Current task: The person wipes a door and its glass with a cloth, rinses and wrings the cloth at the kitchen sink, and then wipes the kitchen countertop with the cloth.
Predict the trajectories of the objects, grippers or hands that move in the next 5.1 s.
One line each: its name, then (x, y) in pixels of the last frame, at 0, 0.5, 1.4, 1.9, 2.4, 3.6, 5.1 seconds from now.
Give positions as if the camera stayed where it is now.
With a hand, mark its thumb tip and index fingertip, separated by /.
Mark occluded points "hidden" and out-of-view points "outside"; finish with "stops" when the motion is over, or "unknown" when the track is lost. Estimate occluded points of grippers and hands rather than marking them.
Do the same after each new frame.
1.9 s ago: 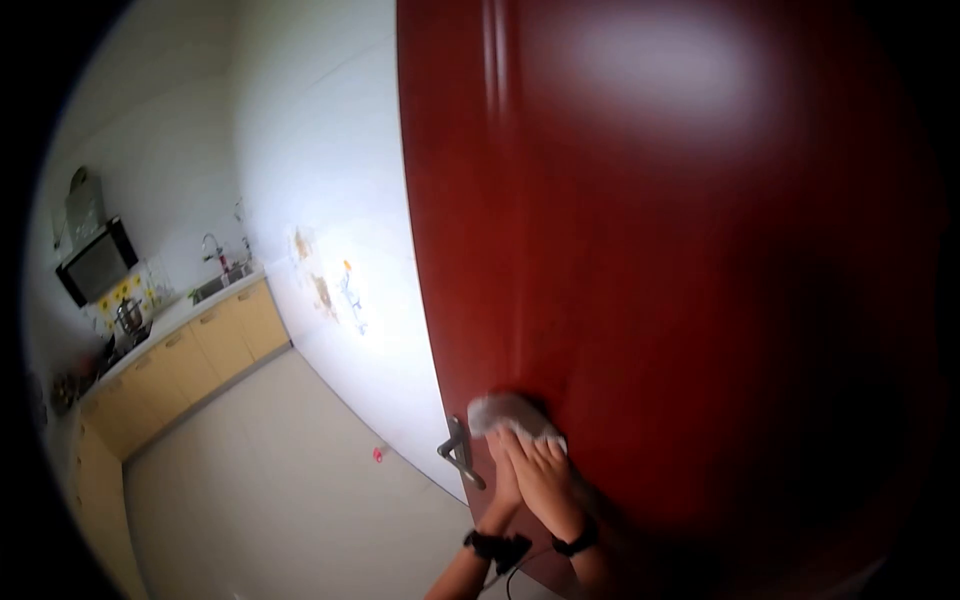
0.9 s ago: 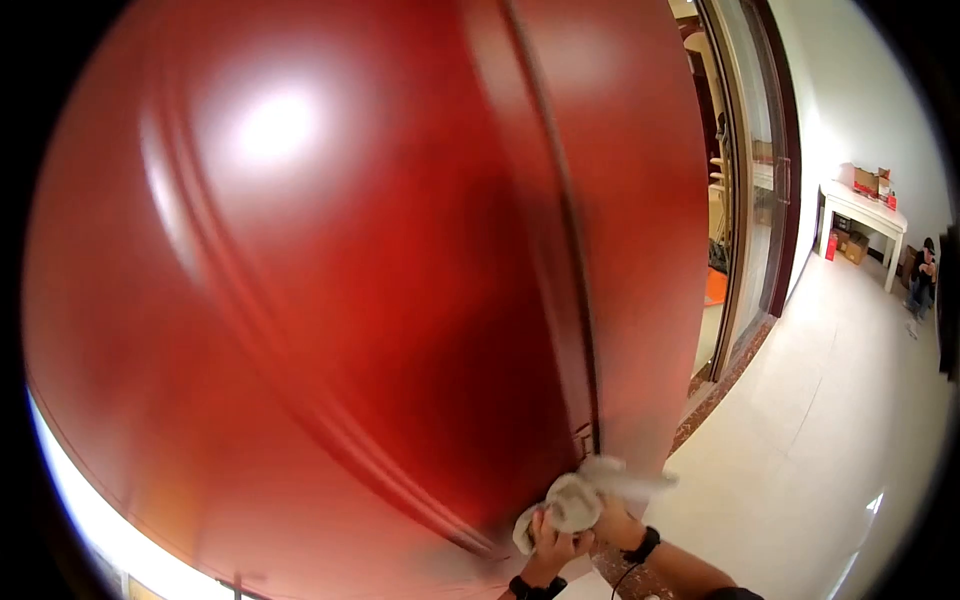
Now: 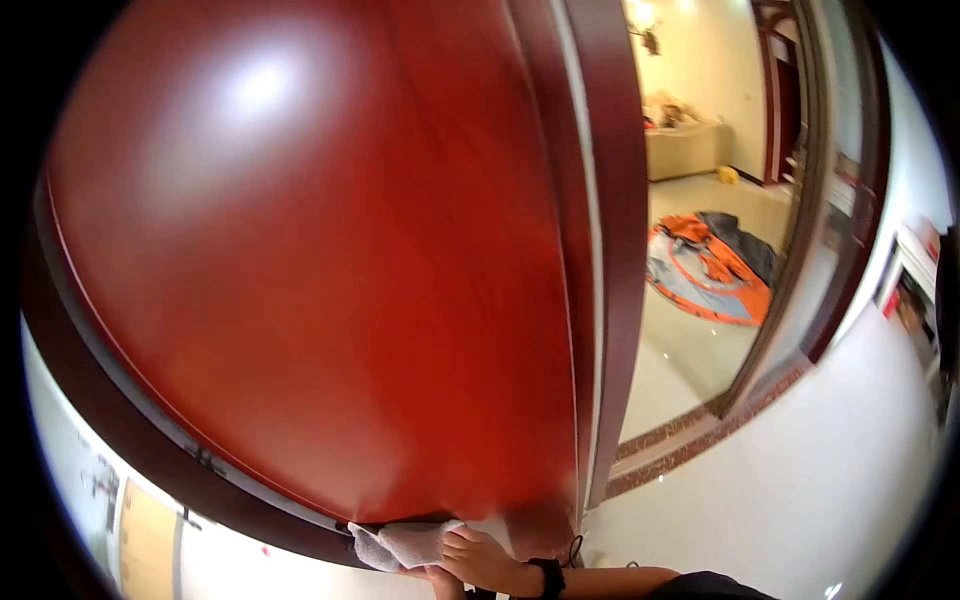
light grey cloth: (405, 544) (547, 514) (570, 504) (547, 437) (551, 489) (619, 321) (605, 285)
left hand: (456, 550)/(435, 538) (549, 537)/(529, 532) (615, 520)/(571, 514) (579, 522)/(541, 484) (584, 517)/(550, 496) (638, 370)/(613, 362) (610, 293)/(610, 289)
right hand: (432, 564)/(421, 551) (558, 527)/(533, 511) (614, 512)/(580, 511) (573, 526)/(537, 466) (575, 525)/(541, 494) (664, 326)/(662, 295) (623, 269)/(623, 261)

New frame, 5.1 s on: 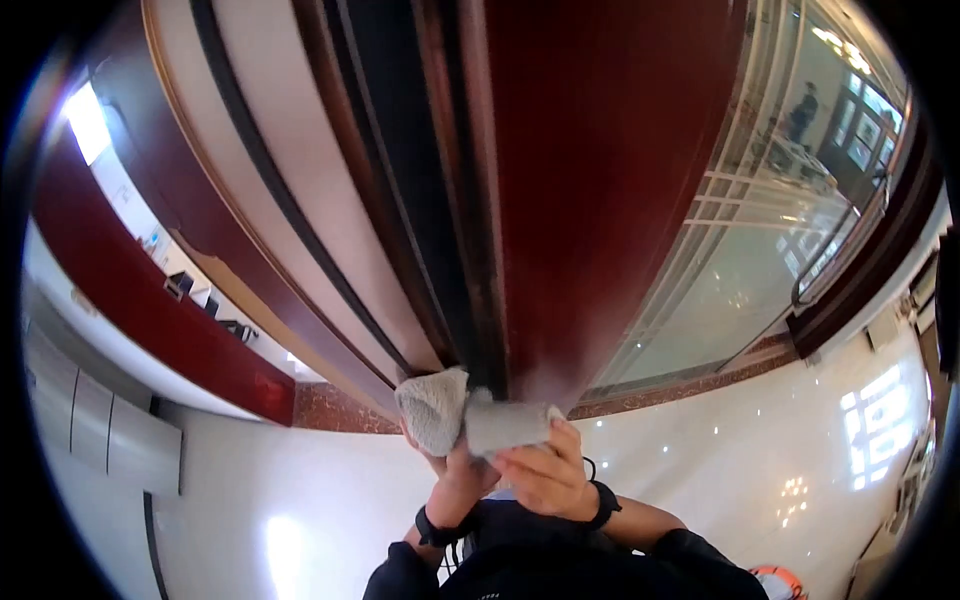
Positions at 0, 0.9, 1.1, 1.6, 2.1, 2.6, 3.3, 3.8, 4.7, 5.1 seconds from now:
light grey cloth: (473, 417) (559, 328) (544, 384) (564, 356) (551, 399) (548, 381) (691, 255) (743, 226) (835, 237) (807, 269)
left hand: (508, 448)/(464, 424) (590, 379)/(603, 346) (568, 425)/(573, 398) (565, 434)/(579, 389) (551, 444)/(569, 412) (563, 405)/(571, 396) (686, 293)/(683, 265) (748, 257)/(742, 231) (844, 255)/(846, 245) (807, 280)/(811, 273)
right hand: (507, 468)/(491, 461) (594, 382)/(603, 361) (560, 416)/(566, 400) (545, 404)/(576, 366) (534, 417)/(565, 388) (563, 399)/(578, 345) (708, 297)/(715, 265) (762, 242)/(762, 232) (824, 250)/(829, 243) (806, 288)/(810, 277)

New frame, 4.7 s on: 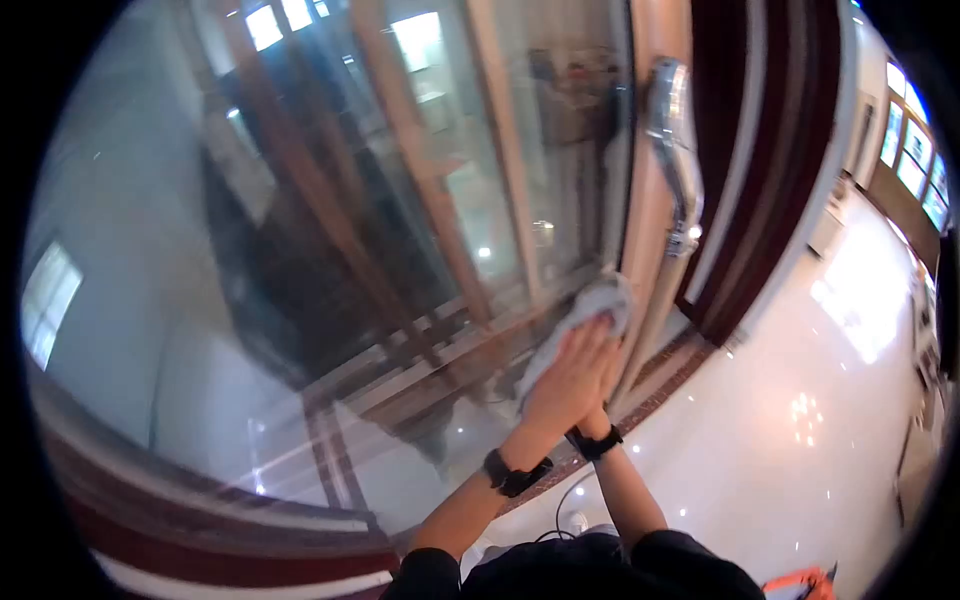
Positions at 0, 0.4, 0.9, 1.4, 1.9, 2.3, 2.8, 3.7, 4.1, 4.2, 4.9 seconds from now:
light grey cloth: (582, 322) (543, 401) (478, 487) (565, 377) (364, 483) (254, 532) (342, 528) (342, 516) (341, 511) (347, 507) (523, 433)
left hand: (606, 367)/(613, 335) (530, 437)/(543, 416) (454, 510)/(434, 467) (552, 426)/(547, 406) (364, 514)/(346, 505) (266, 553)/(250, 554) (352, 546)/(332, 543) (350, 526)/(322, 529) (342, 526)/(317, 526) (345, 522)/(319, 523) (516, 441)/(501, 440)
right hand: (563, 361)/(577, 336) (555, 429)/(560, 405) (513, 514)/(500, 469) (574, 381)/(589, 366) (366, 488)/(376, 481) (252, 558)/(228, 548) (340, 551)/(323, 549) (329, 536)/(314, 541) (327, 536)/(315, 538) (328, 530)/(319, 533) (514, 428)/(536, 405)

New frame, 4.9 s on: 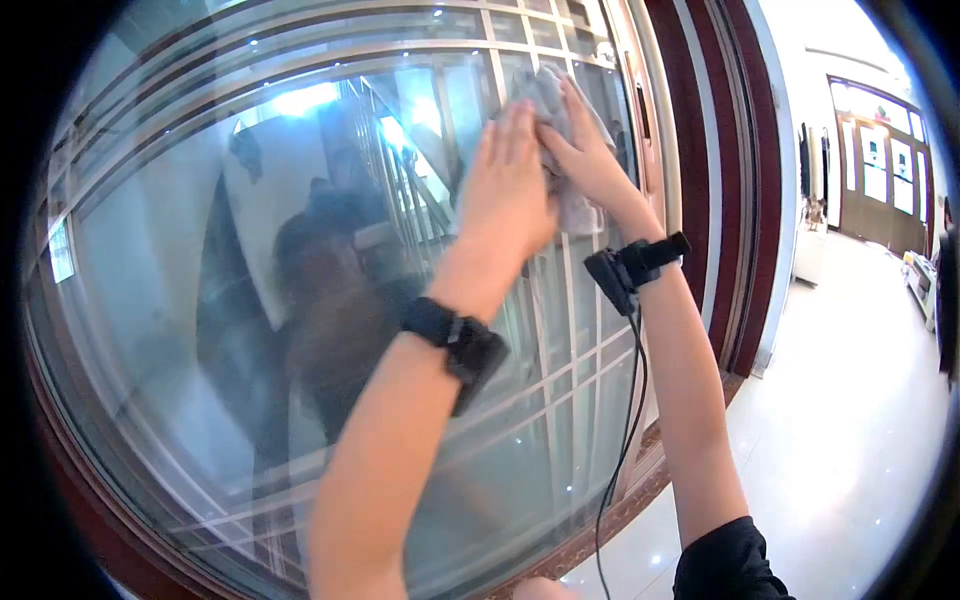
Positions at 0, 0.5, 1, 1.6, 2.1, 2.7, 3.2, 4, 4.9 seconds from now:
light grey cloth: (555, 150) (604, 249) (526, 236) (176, 296) (103, 384) (206, 533) (324, 579) (415, 253) (572, 390)
left hand: (547, 191)/(525, 116) (603, 295)/(610, 251) (524, 312)/(528, 259) (185, 396)/(147, 349) (145, 464)/(108, 440) (258, 571)/(231, 560) (342, 578)/(309, 574) (437, 338)/(412, 264) (561, 436)/(577, 402)
right hand: (541, 130)/(562, 81) (614, 252)/(640, 217) (536, 212)/(568, 169) (125, 301)/(115, 235) (77, 413)/(54, 370) (196, 566)/(161, 543) outside/(293, 598) (422, 247)/(446, 167) (594, 387)/(620, 361)

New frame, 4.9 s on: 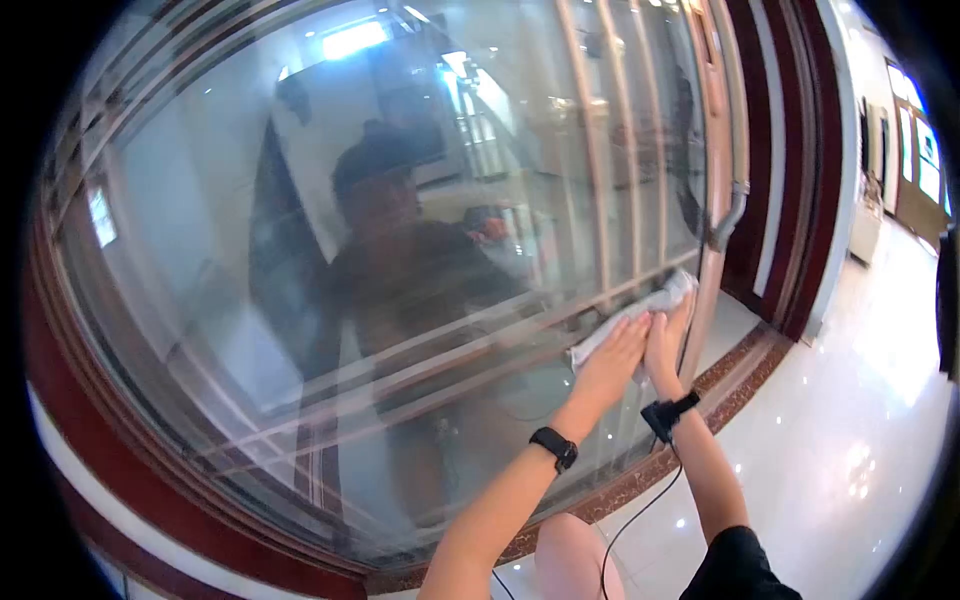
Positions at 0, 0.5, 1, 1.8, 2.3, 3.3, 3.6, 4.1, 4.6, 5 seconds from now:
light grey cloth: (638, 315) (470, 329) (274, 371) (258, 476) (410, 401) (656, 302) (645, 356) (588, 383) (526, 395) (407, 434)
left hand: (624, 363)/(643, 327) (474, 420)/(472, 382) (330, 447)/(295, 419) (321, 515)/(296, 501) (443, 484)/(418, 449) (634, 363)/(651, 326) (629, 396)/(645, 370) (560, 429)/(579, 402) (487, 459)/(498, 436) (399, 500)/(402, 480)
right hand: (659, 315)/(686, 291) (445, 328)/(492, 274) (229, 396)/(209, 344) (239, 508)/(207, 485) (391, 466)/(349, 419) (660, 296)/(693, 272) (660, 351)/(687, 340) (603, 377)/(637, 366) (509, 400)/(553, 366) (371, 458)/(388, 422)

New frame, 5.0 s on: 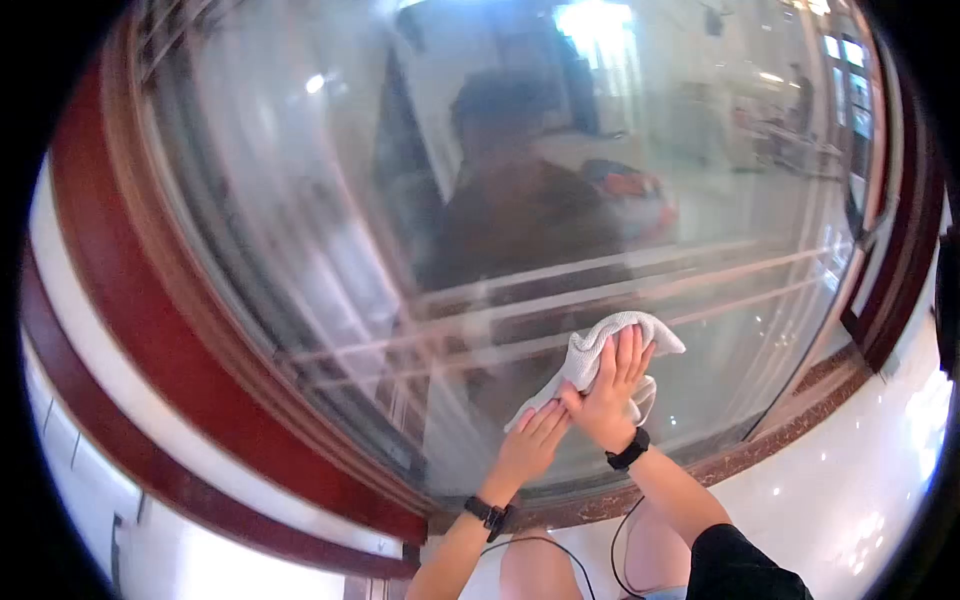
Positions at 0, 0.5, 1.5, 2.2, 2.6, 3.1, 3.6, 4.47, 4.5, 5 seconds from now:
light grey cloth: (600, 357) (537, 373) (651, 381) (807, 335) (755, 390) (650, 372) (487, 407) (610, 366) (616, 349) (738, 60)
left hand: (553, 435)/(566, 412) (525, 447)/(515, 423) (667, 444)/(650, 414) (789, 384)/(801, 355) (734, 426)/(749, 400) (633, 453)/(625, 428) (550, 466)/(522, 449) (645, 425)/(602, 403) (647, 418)/(604, 393) (737, 133)/(711, 53)
right hand: (558, 379)/(604, 336) (496, 413)/(496, 370) (648, 408)/(635, 385) (818, 324)/(838, 303) (779, 369)/(787, 374) (612, 394)/(625, 358) (456, 436)/(425, 415) (607, 407)/(589, 376) (616, 395)/(601, 358) (746, 52)/(779, 31)

